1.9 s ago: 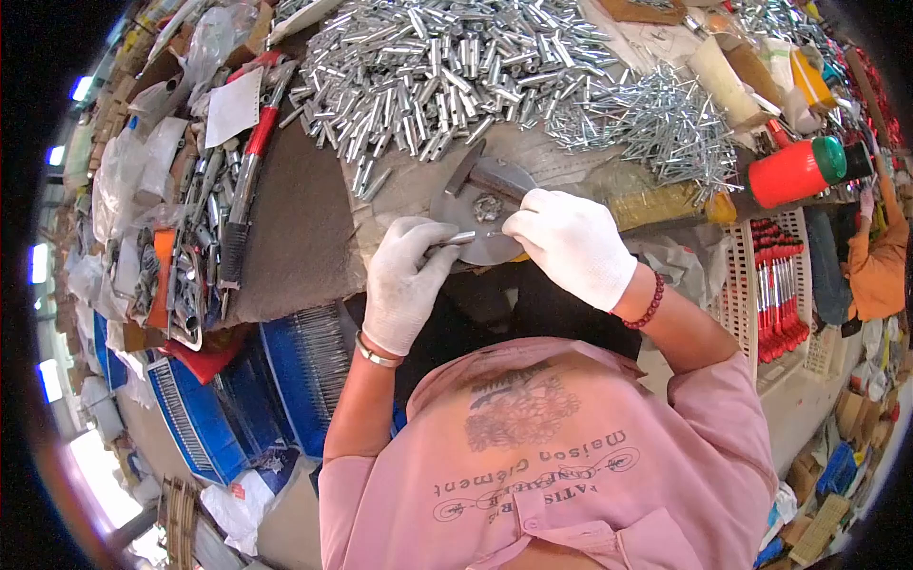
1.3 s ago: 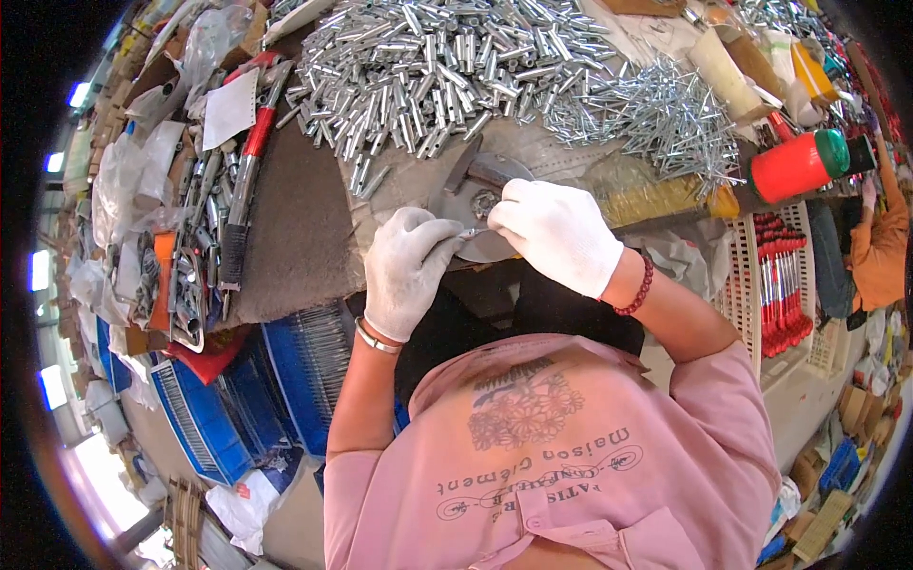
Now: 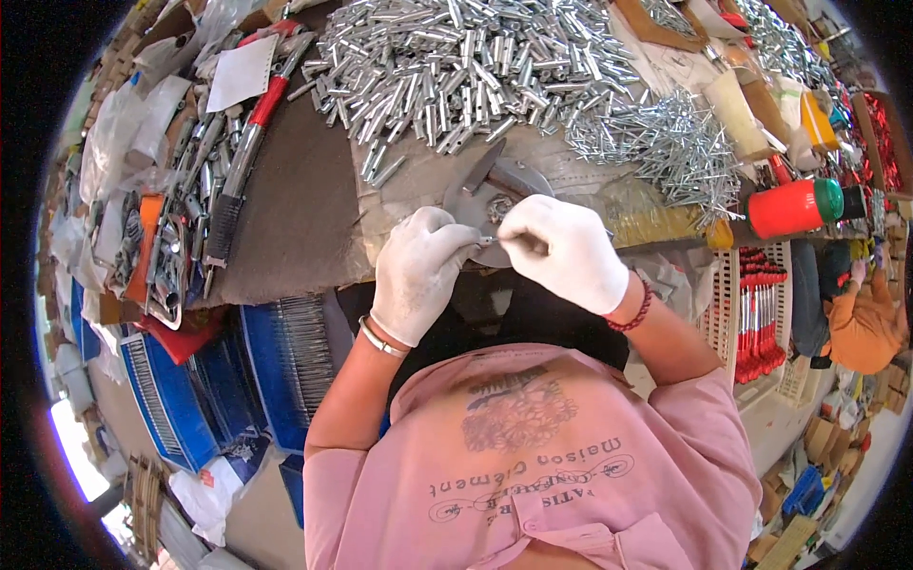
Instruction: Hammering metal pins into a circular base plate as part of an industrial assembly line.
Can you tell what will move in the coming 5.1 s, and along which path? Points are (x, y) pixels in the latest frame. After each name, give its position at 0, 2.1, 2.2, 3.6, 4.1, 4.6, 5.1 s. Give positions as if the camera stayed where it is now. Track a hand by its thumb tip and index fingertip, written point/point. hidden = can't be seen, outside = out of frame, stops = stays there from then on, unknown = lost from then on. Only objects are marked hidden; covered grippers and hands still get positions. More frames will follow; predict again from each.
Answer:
thin metal rod: (508, 239) (499, 283) (498, 285) hidden hidden hidden hidden
silver metal sleeve: (388, 171) (388, 171) (388, 171) (388, 171) (388, 171) (425, 201) (465, 235)
left hand: (468, 253)/(470, 243) (461, 271)/(457, 232) (461, 272)/(454, 229) (297, 317)/(288, 325) (280, 228)/(274, 218) (393, 172)/(393, 166) (455, 234)/(463, 221)
right hand: (509, 242)/(511, 236) (512, 309)/(507, 300) (510, 312)/(505, 304) (548, 250)/(520, 222) (521, 274)/(498, 256) (624, 187)/(623, 184) (602, 158)/(594, 152)

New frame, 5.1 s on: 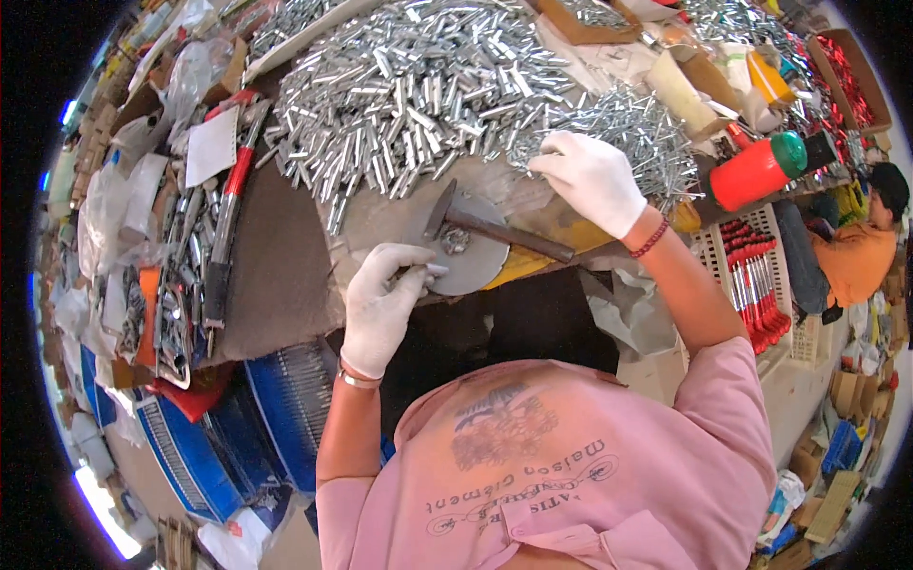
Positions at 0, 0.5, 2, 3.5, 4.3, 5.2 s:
thin metal rod: hidden (481, 249) (477, 264) (482, 264) (481, 260) (471, 285)
left hand: (420, 268)/(425, 255) (433, 278)/(433, 269) (433, 285)/(429, 274) (438, 285)/(432, 276) (436, 282)/(430, 274) (432, 289)/(430, 276)
right hand: (550, 170)/(541, 166) (504, 246)/(498, 241) (550, 176)/(553, 176) (514, 235)/(491, 204) (520, 259)/(493, 232) (501, 298)/(501, 288)

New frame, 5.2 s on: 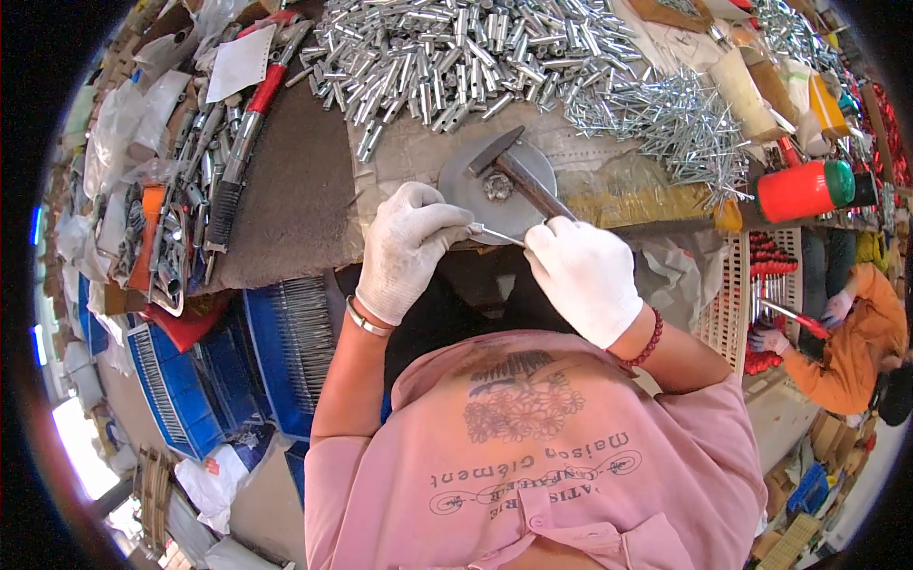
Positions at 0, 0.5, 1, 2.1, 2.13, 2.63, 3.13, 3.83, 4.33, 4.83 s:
silver metal sleeve: (466, 227) (472, 225) (343, 257) hidden hidden hidden hidden hidden hidden hidden
thin metal rod: (505, 238) (495, 271) (390, 295) hidden hidden hidden hidden hidden hidden hidden
silver metal sleeve: hidden hidden hidden hidden hidden hidden (449, 193) (465, 220) stops
left hand: (462, 236)/(462, 222) (460, 255)/(443, 208) (356, 279)/(331, 255) (230, 289)/(229, 291) (223, 276)/(221, 276) (374, 149)/(369, 140) (443, 196)/(446, 177) (465, 225)/(466, 214) (460, 231)/(462, 217) (460, 231)/(461, 222)
right hand: (534, 257)/(536, 247) (508, 299)/(501, 279) (528, 240)/(506, 199) (523, 243)/(499, 216) (523, 243)/(500, 216) (542, 267)/(515, 247) (602, 128)/(605, 132) (546, 220)/(541, 217) (544, 219)/(543, 219) (515, 225)/(515, 224)

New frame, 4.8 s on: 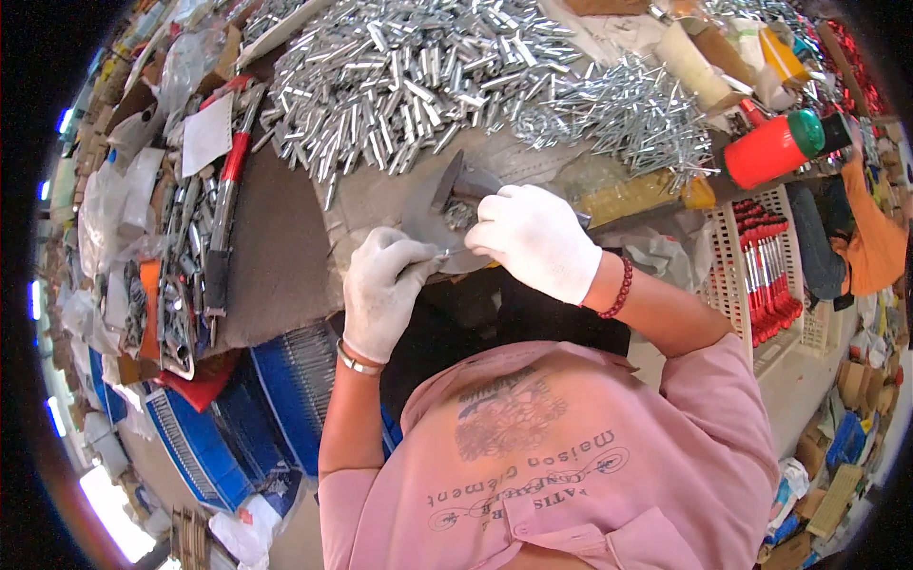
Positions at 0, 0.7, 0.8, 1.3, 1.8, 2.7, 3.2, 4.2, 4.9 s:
hammer with dark handle: (494, 188) (494, 188) (494, 188) (494, 188) (494, 188) (494, 207) (492, 211) (497, 192) (497, 192)
silver metal sleeve: (432, 256) (436, 257) (438, 256) (436, 252) (440, 252) (438, 256) (437, 256) (440, 258) (400, 269)
thin metal rod: (462, 251) (483, 243) (487, 241) (477, 243) (468, 245) (483, 239) (480, 243) (480, 262) (444, 319)
left hand: (432, 265)/(430, 257) (431, 267)/(430, 258) (433, 266)/(432, 256) (436, 265)/(431, 259) (439, 264)/(434, 257) (437, 270)/(433, 259) (433, 269)/(428, 259) (437, 271)/(434, 257) (413, 288)/(381, 259)
right hand: (482, 249)/(482, 249) (535, 144)/(536, 142) (503, 186)/(504, 183) (462, 248)/(457, 248) (476, 231)/(464, 217) (524, 236)/(492, 199) (516, 230)/(486, 191) (509, 273)/(513, 261) (481, 318)/(459, 289)

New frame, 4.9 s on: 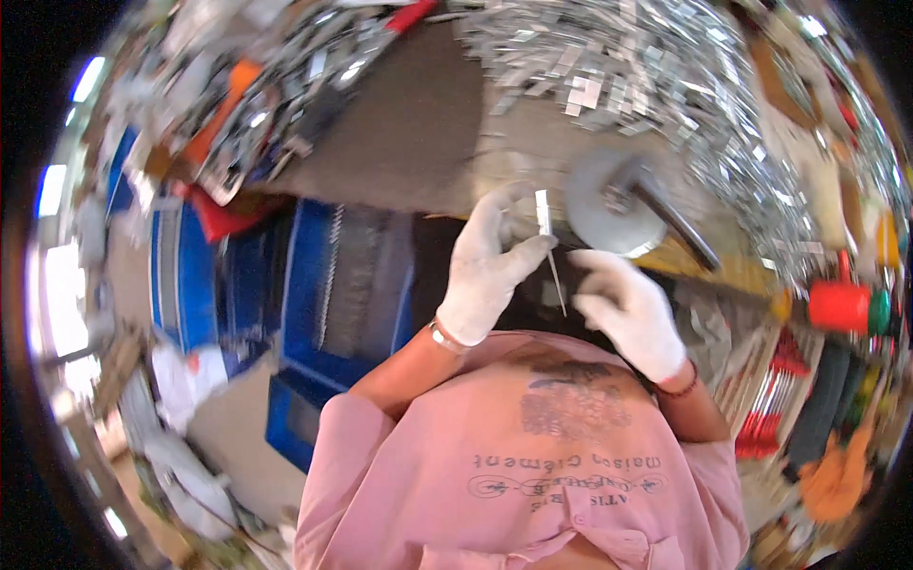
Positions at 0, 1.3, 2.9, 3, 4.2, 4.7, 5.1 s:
silver metal sleeve: (511, 103) (511, 103) (581, 217) (579, 218) (583, 223) stops
thin metal rod: hidden hidden (610, 227) (607, 226) (625, 237) stops
left hand: (549, 239)/(527, 193) (279, 207)/(276, 207) (573, 226)/(577, 216) (572, 227)/(576, 217) (573, 230)/(579, 221) stops
right hand: (582, 301)/(575, 264) (633, 262)/(619, 230) (626, 241)/(624, 237) (624, 240)/(622, 237) (703, 196)/(702, 190) (674, 201)/(674, 198) (606, 223)/(609, 216)

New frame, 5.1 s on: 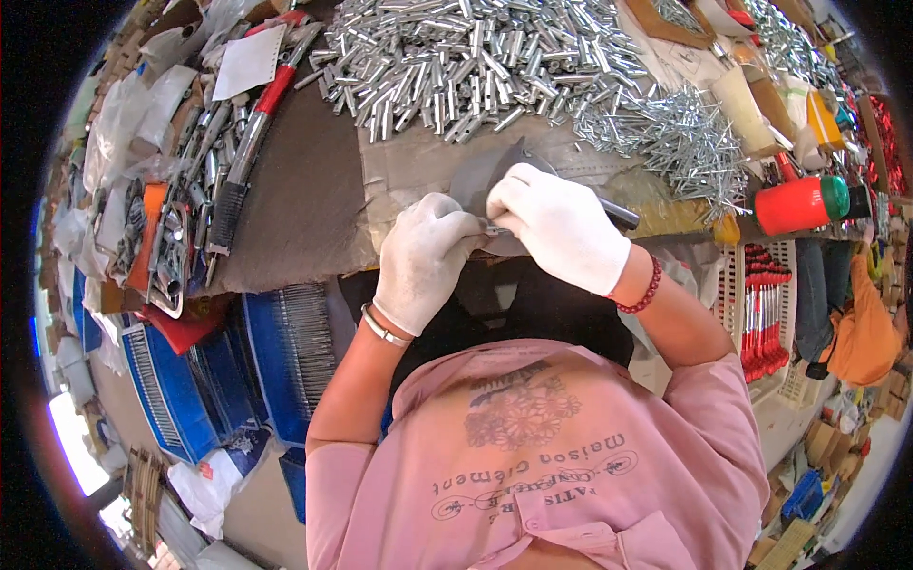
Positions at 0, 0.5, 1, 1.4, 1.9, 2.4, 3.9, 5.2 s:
hammer with dark handle: (551, 174) (551, 174) (550, 184) (536, 235) (539, 203) (546, 189) stops
thin metal rod: (530, 228) (529, 229) (528, 230) (539, 214) (527, 225) (515, 266) hidden hidden
left hand: (474, 242)/(472, 236) (476, 239)/(474, 232) (478, 240)/(474, 233) (476, 242)/(474, 233) (475, 241)/(472, 233) (469, 246)/(468, 219) (303, 316)/(296, 322) (443, 189)/(448, 171)
right hand: (500, 223)/(500, 216) (503, 233)/(501, 227) (567, 202)/(557, 173) (573, 251)/(532, 222) (558, 230)/(536, 194) (526, 286)/(525, 275) (557, 233)/(534, 215) (637, 149)/(635, 152)

